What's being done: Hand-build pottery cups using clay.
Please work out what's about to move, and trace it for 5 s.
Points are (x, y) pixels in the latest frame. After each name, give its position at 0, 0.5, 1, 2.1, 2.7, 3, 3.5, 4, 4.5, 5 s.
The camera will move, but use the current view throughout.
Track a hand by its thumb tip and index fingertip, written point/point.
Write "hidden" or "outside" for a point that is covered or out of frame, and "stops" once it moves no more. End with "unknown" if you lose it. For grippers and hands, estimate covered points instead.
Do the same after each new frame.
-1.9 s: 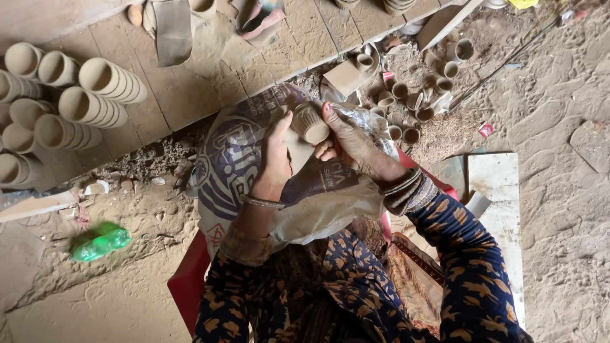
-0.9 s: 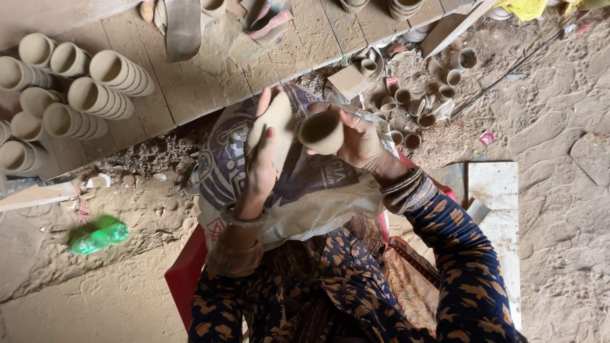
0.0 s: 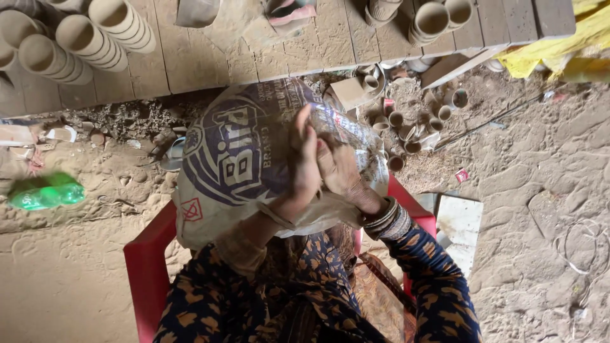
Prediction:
small clay cup: hidden hidden hidden hidden (323, 139) (320, 139) (336, 142) (339, 110) (332, 132) (327, 145)
dusty beige sandpaper piece: (297, 143) (281, 148) hidden (296, 120) (309, 141) (301, 155) (293, 157) (283, 159) (270, 162) (288, 140)
white and purple printed sack: (278, 157) (278, 157) (278, 157) (278, 157) (278, 157) (278, 157) (263, 155) (270, 152) (267, 158) (267, 158)
left hand: (319, 139)/(316, 114) (295, 125)/(298, 103) (297, 119)/(305, 100) (305, 128)/(309, 110) (297, 97)/(309, 84) (303, 103)/(319, 95) (286, 207)/(286, 188) (291, 235)/(302, 225) (303, 164)/(300, 139) (313, 135)/(316, 120)
right hand: (317, 148)/(312, 143) (307, 148)/(308, 135) (320, 147)/(312, 135) (319, 123)/(309, 114) (300, 144)/(298, 130) (313, 148)/(309, 144) (356, 114)/(323, 121) (362, 91)/(327, 98) (351, 107)/(317, 122) (314, 142)/(318, 143)

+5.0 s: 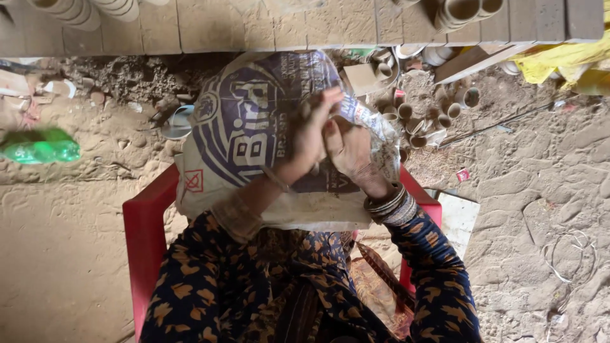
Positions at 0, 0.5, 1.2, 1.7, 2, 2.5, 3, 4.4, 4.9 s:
small clay cup: (339, 131) (331, 134) (356, 127) (349, 124) (354, 113) (361, 125) (356, 120) (340, 127) (346, 116)
dusty beige sandpaper piece: (307, 119) (311, 129) (315, 102) (338, 132) (340, 123) (348, 138) (339, 127) (314, 127) (342, 126)
left hand: (334, 117)/(339, 102) (333, 106)/(341, 97) (353, 141)/(354, 127) (338, 119)/(348, 122) (349, 120)/(352, 127) (352, 148)/(353, 148) (355, 138)/(358, 122) (343, 144)/(355, 131) (347, 125)/(351, 120)
right hand: (327, 126)/(329, 128) (320, 136)/(316, 131) (364, 104)/(341, 109) (352, 115)/(351, 102) (347, 116)/(353, 95) (353, 119)/(359, 103) (358, 110)/(347, 102) (361, 113)/(340, 114) (364, 109)/(349, 111)

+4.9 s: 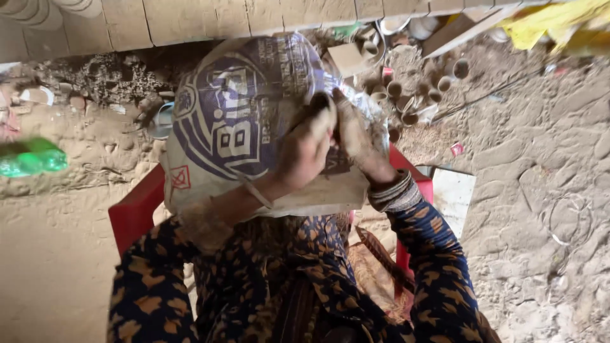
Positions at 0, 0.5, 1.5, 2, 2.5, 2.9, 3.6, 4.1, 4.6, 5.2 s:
small clay cup: (326, 111) (325, 126) (331, 129) (368, 120) (345, 131) (353, 129) (344, 106) (355, 76) (288, 119) (300, 127)
dusty beige sandpaper piece: (320, 124) (289, 122) (302, 137) (265, 111) (287, 118) (314, 120) (270, 99) (221, 93) (282, 102) (293, 111)
left hand: (326, 122)/(329, 117) (318, 145)/(326, 133) (331, 145)/(344, 133) (254, 122)/(262, 107) (283, 135)/(290, 119) (353, 144)/(359, 125) (262, 103)/(266, 91) (214, 98)/(225, 77) (281, 128)/(285, 77) (295, 136)/(300, 123)
right hand: (343, 103)/(330, 106) (338, 102)/(322, 107) (336, 113)/(327, 112) (388, 95)/(350, 99) (363, 105)/(335, 113) (340, 125)/(338, 117) (363, 107)/(355, 86) (341, 97)/(356, 65) (295, 126)/(308, 89) (308, 102)/(290, 105)

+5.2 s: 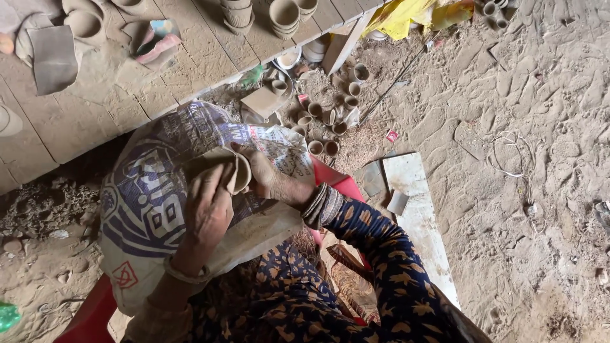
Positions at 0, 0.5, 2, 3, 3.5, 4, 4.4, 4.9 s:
small clay cup: (238, 171) (237, 172) (238, 160) (243, 157) (240, 168) (245, 174) (242, 168) (243, 173)
dusty beige sandpaper piece: (217, 162) (234, 182) (235, 189) (236, 184) (235, 188) (240, 191) (233, 179) (238, 201)
left hand: (228, 183)/(227, 170) (247, 190)/(246, 182) (249, 200)/(252, 203) (245, 190)/(250, 187) (243, 196)/(245, 192) (245, 197)/(249, 192) (241, 183)/(243, 180) (248, 190)/(249, 188)
right hand: (235, 147)/(222, 156) (231, 162)/(223, 160) (245, 148)/(231, 148) (247, 146)/(235, 144) (234, 160)/(231, 161) (242, 159)/(235, 159) stops

